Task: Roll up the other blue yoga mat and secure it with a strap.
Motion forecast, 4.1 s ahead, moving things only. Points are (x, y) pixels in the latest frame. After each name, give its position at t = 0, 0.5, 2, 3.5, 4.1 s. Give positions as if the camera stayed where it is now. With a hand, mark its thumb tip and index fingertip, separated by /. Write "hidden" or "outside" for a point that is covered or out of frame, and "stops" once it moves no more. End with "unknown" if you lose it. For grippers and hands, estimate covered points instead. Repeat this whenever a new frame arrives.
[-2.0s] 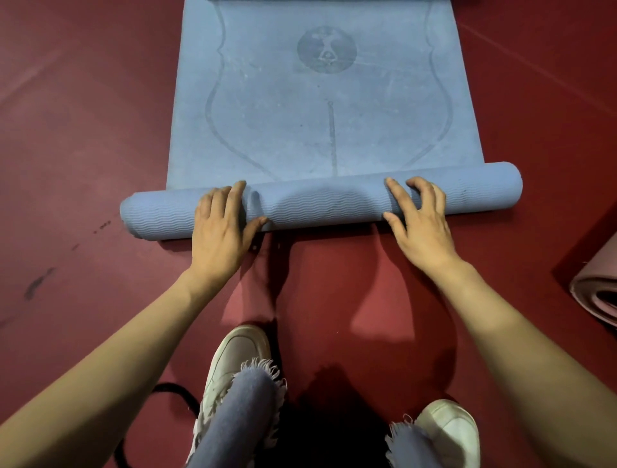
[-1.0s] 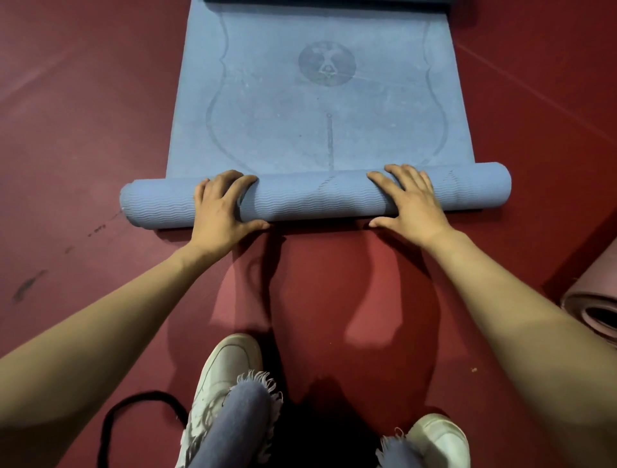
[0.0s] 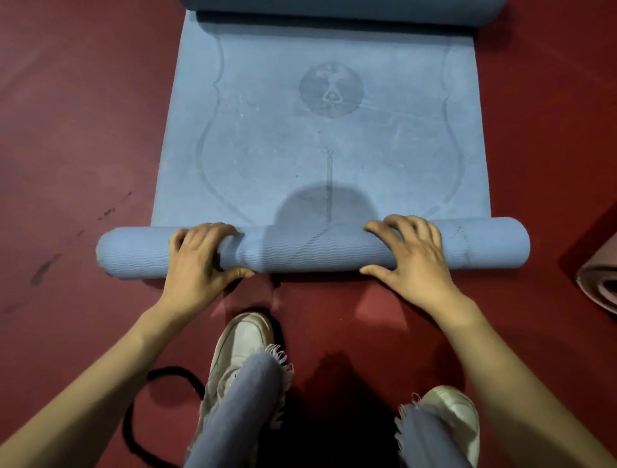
light blue yoga mat with round logo: (323, 150) (323, 146) (327, 119) (327, 79) (326, 64)
left hand: (256, 270)/(236, 234) (252, 253)/(232, 219) (257, 199)/(234, 181) (261, 205)/(236, 165) (261, 196)/(240, 154)
right hand: (359, 266)/(369, 226) (364, 248)/(373, 214) (376, 203)/(383, 177) (364, 197)/(371, 165) (362, 192)/(364, 144)

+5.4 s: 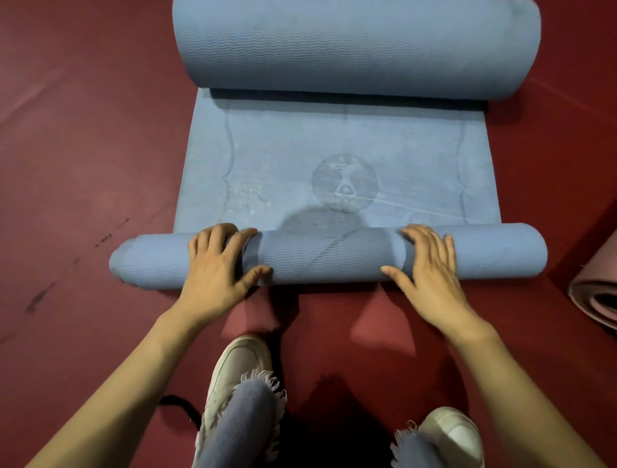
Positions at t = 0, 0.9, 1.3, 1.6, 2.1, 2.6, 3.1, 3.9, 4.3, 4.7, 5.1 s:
light blue yoga mat with round logo: (341, 150) (343, 144) (341, 138) (341, 136) (341, 130) (342, 129) (341, 123) (338, 195) (339, 186) (339, 182) (339, 178)
left hand: (268, 264)/(253, 236) (271, 240)/(268, 235) (284, 269)/(275, 218) (290, 249)/(276, 209) (289, 222)/(276, 199) (286, 242)/(278, 188) (292, 221)/(282, 179) (279, 302)/(274, 260) (282, 298)/(269, 252) (282, 283)/(270, 237) (281, 273)/(262, 242)
right hand: (385, 263)/(399, 229) (390, 238)/(395, 222) (377, 249)/(389, 214) (381, 238)/(398, 206) (382, 212)/(393, 191) (381, 237)/(385, 185) (378, 220)/(379, 170) (380, 306)/(381, 259) (377, 296)/(382, 251) (382, 281)/(399, 236) (383, 273)/(391, 239)

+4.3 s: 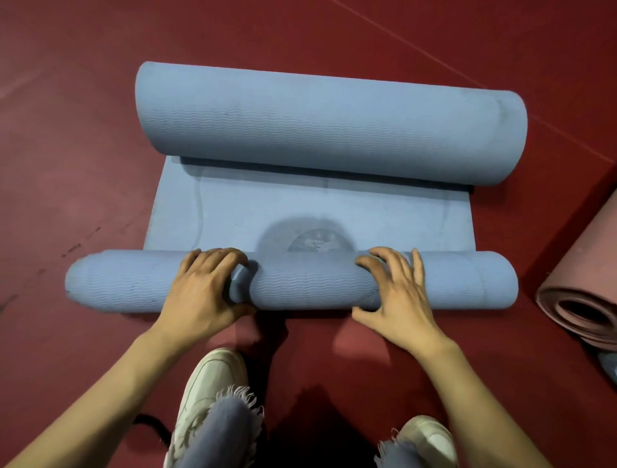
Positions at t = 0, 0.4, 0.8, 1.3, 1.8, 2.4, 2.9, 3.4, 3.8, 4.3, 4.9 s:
light blue yoga mat with round logo: (315, 196) (315, 192) (315, 188) (316, 184) (317, 180) (318, 172) (318, 165) (318, 176) (318, 232) (319, 220) (318, 190)
left hand: (257, 308)/(245, 261) (257, 293)/(246, 246) (255, 283)/(237, 252) (249, 259)/(240, 242) (255, 261)/(242, 229) (261, 248)/(242, 220) (261, 249)/(257, 196) (262, 255)/(257, 212) (256, 319)/(252, 270) (260, 310)/(250, 264) (256, 224)/(248, 214)
right hand: (353, 306)/(358, 260) (358, 290)/(374, 245) (358, 282)/(366, 248) (362, 262)/(371, 242) (358, 255)/(371, 228) (363, 233)/(367, 215) (349, 242)/(353, 187) (355, 256)/(354, 207) (355, 313)/(356, 263) (345, 239)/(364, 201) (346, 240)/(357, 201)

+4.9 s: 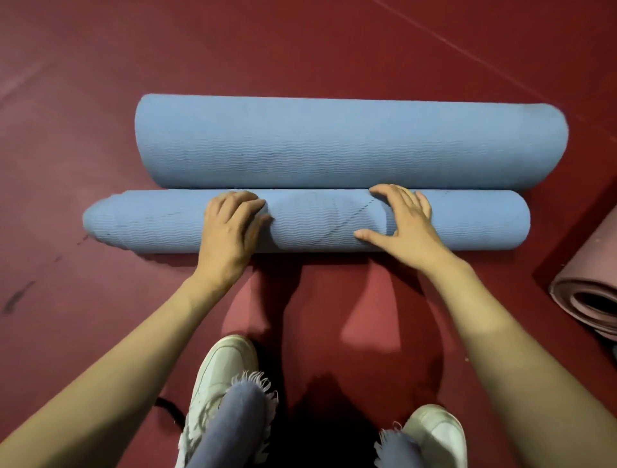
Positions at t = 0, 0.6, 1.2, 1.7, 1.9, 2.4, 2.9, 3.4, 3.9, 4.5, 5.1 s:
light blue yoga mat with round logo: (330, 179) (330, 168) (333, 201) (333, 226) (334, 225) (337, 182) (334, 177) (334, 178) (337, 233) (341, 184) (334, 172)
left hand: (267, 213)/(259, 204) (278, 245)/(263, 184) (271, 275)/(262, 222) (274, 302)/(265, 241) (273, 301)/(267, 240) (275, 209)/(256, 201) (291, 239)/(271, 183) (285, 239)/(275, 187) (282, 299)/(277, 242) (288, 197)/(275, 191) (291, 231)/(285, 169)
right hand: (357, 229)/(368, 191) (356, 238)/(361, 181) (366, 279)/(364, 220) (358, 295)/(362, 234) (362, 226)/(367, 221) (352, 250)/(362, 206) (350, 229)/(352, 177) (354, 241)/(352, 180) (354, 302)/(356, 241) (360, 232)/(368, 197) (356, 236)/(361, 166)

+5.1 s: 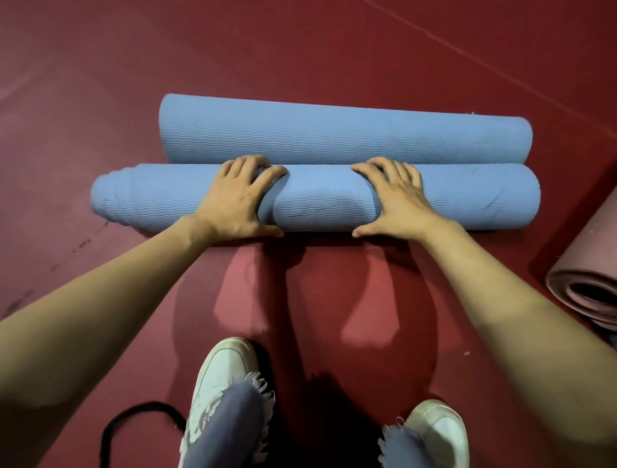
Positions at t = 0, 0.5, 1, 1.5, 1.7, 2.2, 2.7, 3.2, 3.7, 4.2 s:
light blue yoga mat with round logo: (328, 171) (331, 190) (330, 232) (338, 200) (334, 193) (328, 177) (327, 172) (330, 236) (332, 214) (329, 196)
left hand: (286, 231)/(279, 170) (282, 253)/(281, 194) (290, 305)/(279, 239) (288, 277)/(281, 221) (289, 203)/(278, 189) (293, 230)/(277, 172) (289, 226)/(282, 165) (284, 294)/(279, 229) (280, 267)/(273, 216) (287, 237)/(270, 187)
right hand: (352, 234)/(354, 164) (356, 250)/(357, 187) (341, 278)/(353, 227) (342, 205)/(353, 168) (340, 230)/(349, 187) (334, 222)/(338, 167) (342, 229)/(335, 159) (345, 297)/(340, 226) (340, 205)/(350, 167) (341, 245)/(351, 179)

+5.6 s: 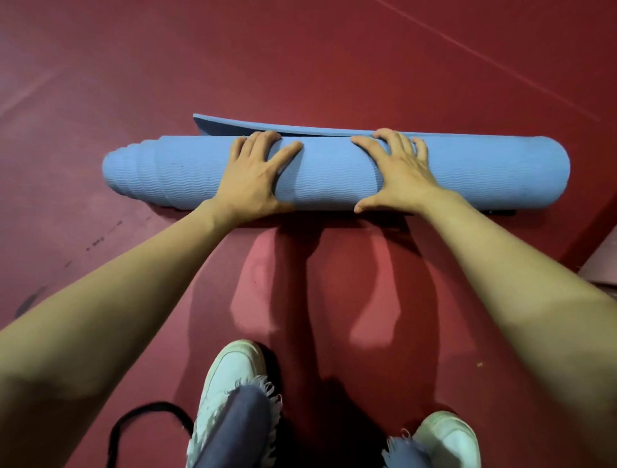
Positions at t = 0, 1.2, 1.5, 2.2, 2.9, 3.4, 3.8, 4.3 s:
light blue yoga mat with round logo: (339, 170) (343, 252) (345, 253) (345, 210) (337, 209) (376, 218) outside hidden
left hand: (298, 203)/(292, 146) (288, 285)/(291, 230) (294, 289)/(293, 223) (345, 241)/(334, 190) (433, 201)/(384, 175) (486, 227)/(436, 188) outside unknown
right hand: (354, 210)/(356, 137) (367, 291)/(364, 227) (362, 286)/(363, 221) (375, 194)/(370, 175) (464, 207)/(442, 218) (489, 224)/(472, 230) outside unknown

